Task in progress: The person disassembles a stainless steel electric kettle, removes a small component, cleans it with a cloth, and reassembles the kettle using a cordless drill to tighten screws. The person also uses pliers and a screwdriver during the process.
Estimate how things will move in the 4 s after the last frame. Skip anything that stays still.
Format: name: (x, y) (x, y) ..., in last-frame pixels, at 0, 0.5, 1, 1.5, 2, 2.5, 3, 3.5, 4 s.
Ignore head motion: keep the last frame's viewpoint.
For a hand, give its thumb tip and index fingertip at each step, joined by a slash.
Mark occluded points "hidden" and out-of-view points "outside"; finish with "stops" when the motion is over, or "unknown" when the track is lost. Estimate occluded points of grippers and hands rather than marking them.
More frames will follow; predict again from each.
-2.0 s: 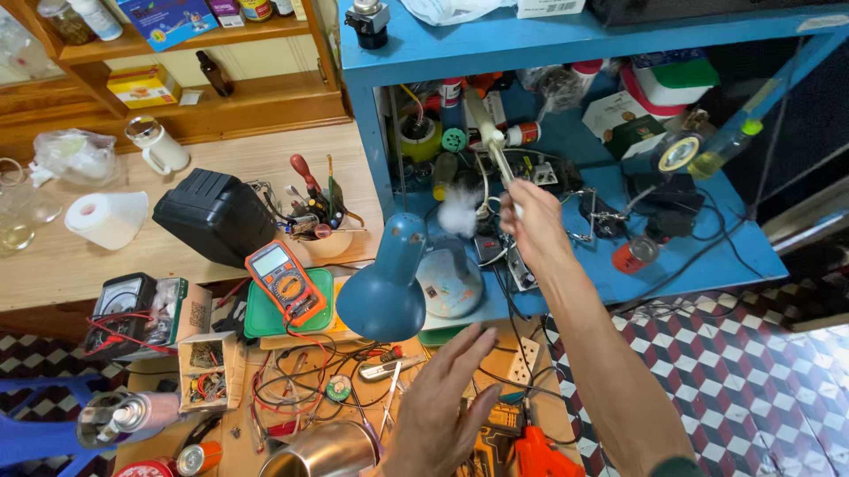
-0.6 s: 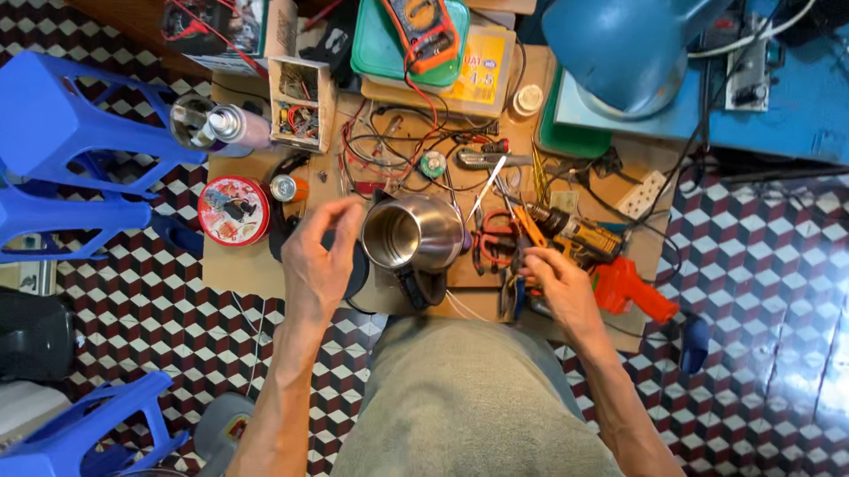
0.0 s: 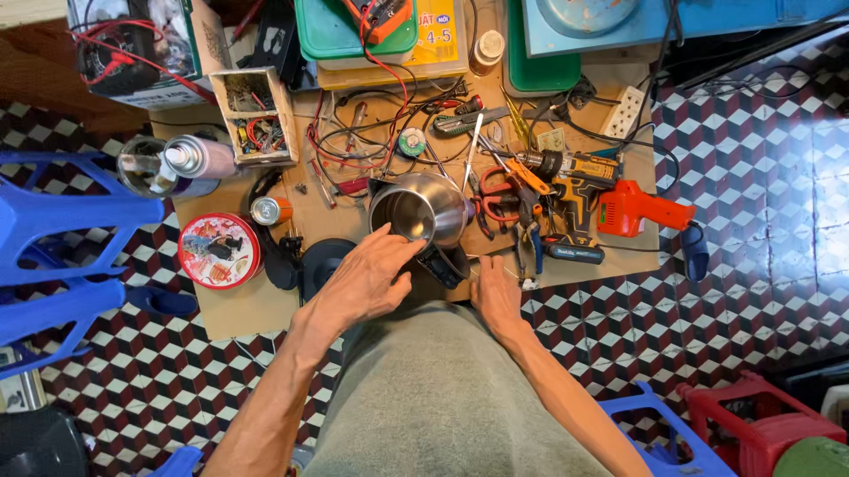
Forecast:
stainless steel electric kettle: (419, 219) (407, 214) (399, 212) (416, 205) (416, 197) (414, 203) (408, 183) (398, 180) (398, 179)
thin metal tool with loop handle: hidden hidden hidden (510, 139) (545, 168) (505, 175) (489, 155) (473, 145) (473, 136)
left hand: (411, 279)/(421, 241) (398, 244)/(398, 230) (394, 235)/(391, 228) (415, 213)/(410, 204) (415, 198)/(411, 192) (400, 184)/(401, 177) (411, 105)/(403, 125) (406, 98)/(401, 109) (411, 96)/(400, 116)
right hand: (474, 285)/(483, 263) (497, 263)/(501, 259) (516, 170)/(515, 168) (499, 163)/(503, 158) (494, 173)/(501, 167) (462, 171)/(465, 161) (454, 146)/(458, 139) (450, 133)/(454, 122) (446, 127)/(449, 118)

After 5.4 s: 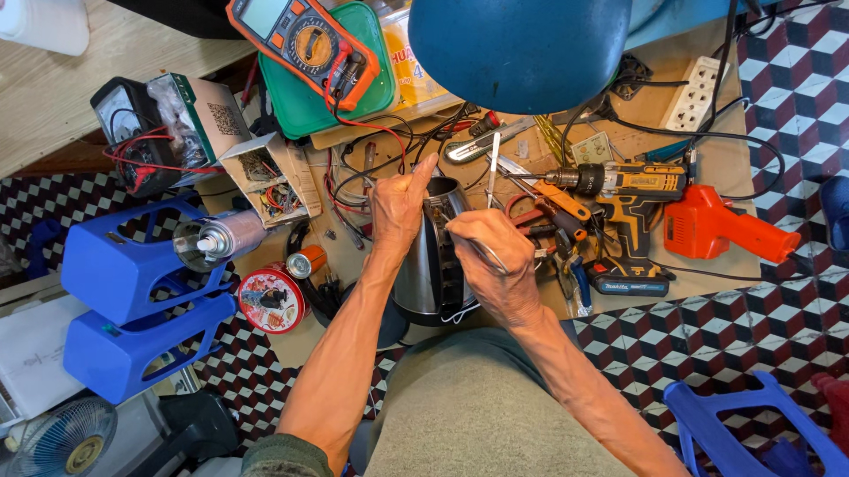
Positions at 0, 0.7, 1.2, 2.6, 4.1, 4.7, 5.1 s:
stainless steel electric kettle: (431, 254) (434, 255) (433, 255) (434, 257) (442, 267) (436, 275) (416, 280)
thin metal tool with loop handle: (480, 249) (487, 249) (490, 251) (484, 261) (491, 220) (627, 225) (599, 171)
left hand: (432, 162)/(423, 191) (433, 167)/(424, 197) (430, 167)/(424, 195) (429, 168)/(423, 196) (434, 184)/(428, 206) (406, 197)/(402, 222) (369, 243)/(376, 268)
right hand: (456, 237)/(455, 224) (454, 236)/(455, 224) (459, 237)/(460, 230) (451, 242)/(456, 233) (458, 227)/(463, 230) (614, 209)/(620, 193) (606, 188)/(597, 157)

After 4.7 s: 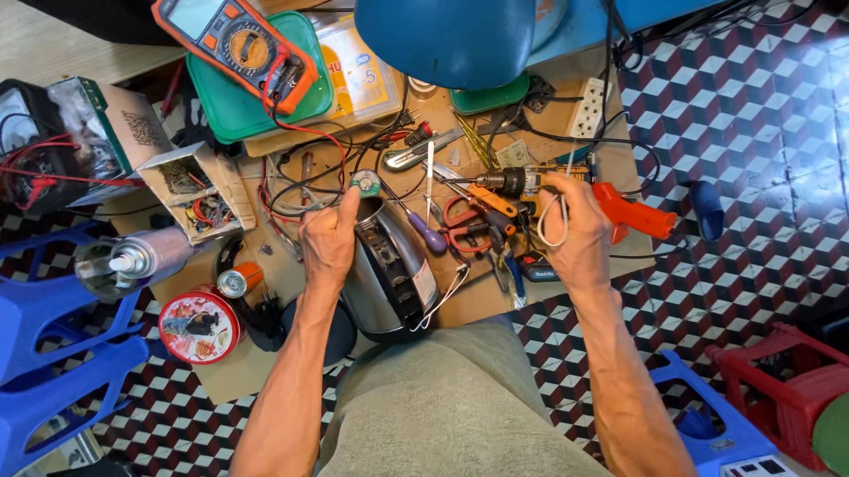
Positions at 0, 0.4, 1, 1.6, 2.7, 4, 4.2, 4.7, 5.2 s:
stainless steel electric kettle: (387, 272) (368, 277) (368, 266) (375, 240) (400, 232) (385, 254) (383, 250) (379, 261) (376, 261)
thin metal tool with loop handle: (556, 209) (528, 168) (483, 144) stops
purple-handled screwdriver: (422, 228) (422, 228) (422, 228) (469, 220) (471, 278) (479, 305) (483, 300) (484, 300) (471, 287)
left hand: (353, 196)/(350, 222) (319, 243)/(327, 269) (325, 232)/(329, 219) (336, 180)/(335, 208) (377, 178)/(372, 206) (411, 248)/(403, 264) (408, 243)/(391, 268) (401, 247)/(395, 270) (399, 241)/(394, 260)
right hand: (544, 195)/(547, 180) (535, 180)/(526, 153) (473, 233)/(479, 218) (482, 229)/(489, 217) (486, 294)/(484, 259) (485, 307)/(470, 291) (485, 301)/(470, 284) (482, 299)/(486, 288) (474, 282)/(478, 270)

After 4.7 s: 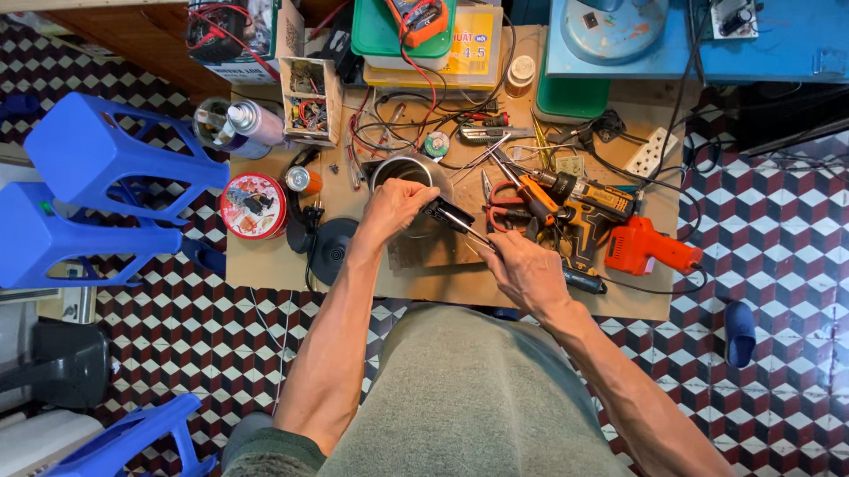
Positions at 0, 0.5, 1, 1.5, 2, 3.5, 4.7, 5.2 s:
purple-handled screwdriver: (488, 244) (482, 225) (480, 220) (506, 225) (483, 220) (524, 226) (467, 225) (476, 222)
right hand: (485, 253)/(491, 247) (484, 233)/(491, 224) (484, 224)/(486, 234) (485, 218)/(494, 235) (476, 219)/(484, 226) (478, 210)/(485, 205) (483, 224)/(494, 223) (491, 223)/(503, 220)

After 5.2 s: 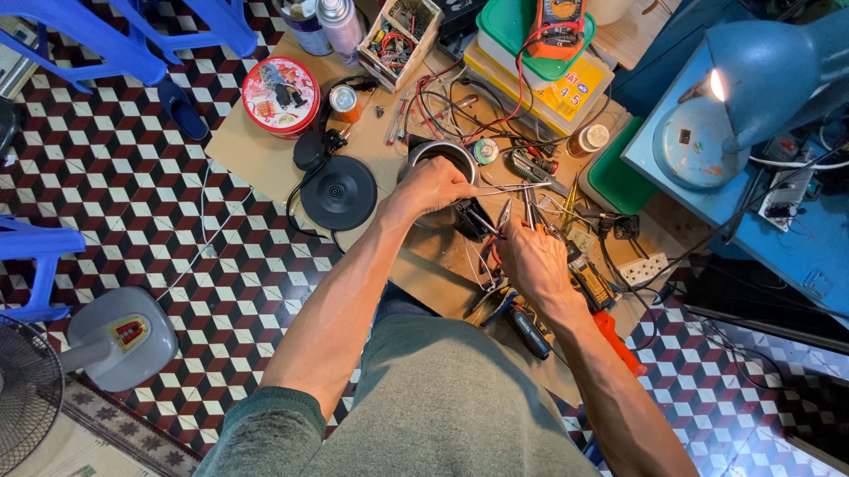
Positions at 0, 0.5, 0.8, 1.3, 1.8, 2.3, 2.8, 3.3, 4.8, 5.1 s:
stainless steel electric kettle: (442, 182) (442, 180) (442, 181) (442, 180) (458, 170) (458, 170) (447, 155) (452, 168) (439, 171) (436, 173)
purple-handled screwdriver: (501, 236) (503, 237) (503, 237) (530, 223) (560, 233) (505, 233) (480, 242) stops
metal tweezers: (512, 188) (512, 188) (512, 188) (512, 188) (512, 188) (512, 188) (510, 181) (541, 195) (525, 215) (537, 216)
left hand: (475, 191)/(452, 197) (474, 192)/(451, 197) (473, 191)/(449, 198) (473, 187)/(450, 191) (451, 204)/(451, 187) (449, 207)/(452, 193) (451, 204)/(452, 190) (459, 205)/(460, 192) (468, 199)/(460, 194) (469, 197)/(461, 190)
right hand: (503, 243)/(514, 247) (499, 245)/(518, 241) (499, 245)/(514, 243) (513, 226)/(520, 231) (545, 243)/(540, 263) (500, 223)/(499, 226) (542, 187)/(541, 183) (545, 218)/(553, 221) (544, 205)/(534, 205) (563, 209)/(554, 207)

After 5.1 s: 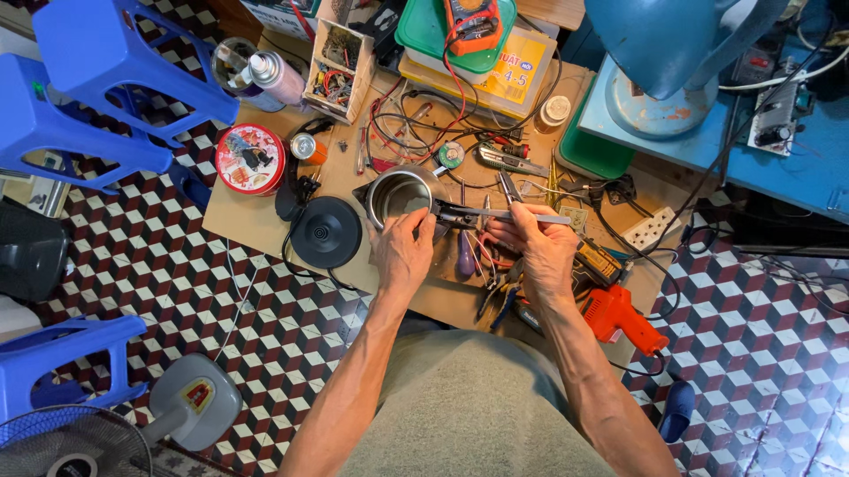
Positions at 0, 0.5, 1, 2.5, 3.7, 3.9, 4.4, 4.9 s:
stainless steel electric kettle: (403, 201) (400, 211) (400, 211) (400, 211) (411, 207) (402, 206) (375, 198) (351, 176)
metal tweezers: (511, 216) (553, 202) (576, 164) (594, 165) (481, 203) (463, 208) (353, 196) (313, 218)
tiny kettle switch component: hidden (499, 183) (525, 130) (530, 128) hidden hidden hidden hidden
left hand: (433, 219)/(427, 212) (491, 182)/(506, 173) (519, 126)/(527, 128) (511, 112)/(519, 121) (350, 227)/(363, 232) (337, 222)/(350, 229) (286, 179)/(305, 189) (271, 71)/(271, 84)
right hand: (519, 208)/(513, 207) (585, 199)/(573, 199) (605, 166)/(595, 165) (623, 163)/(602, 163) (452, 204)/(453, 195) (432, 208)/(434, 199) (317, 196)/(326, 194) (282, 212)/(297, 216)

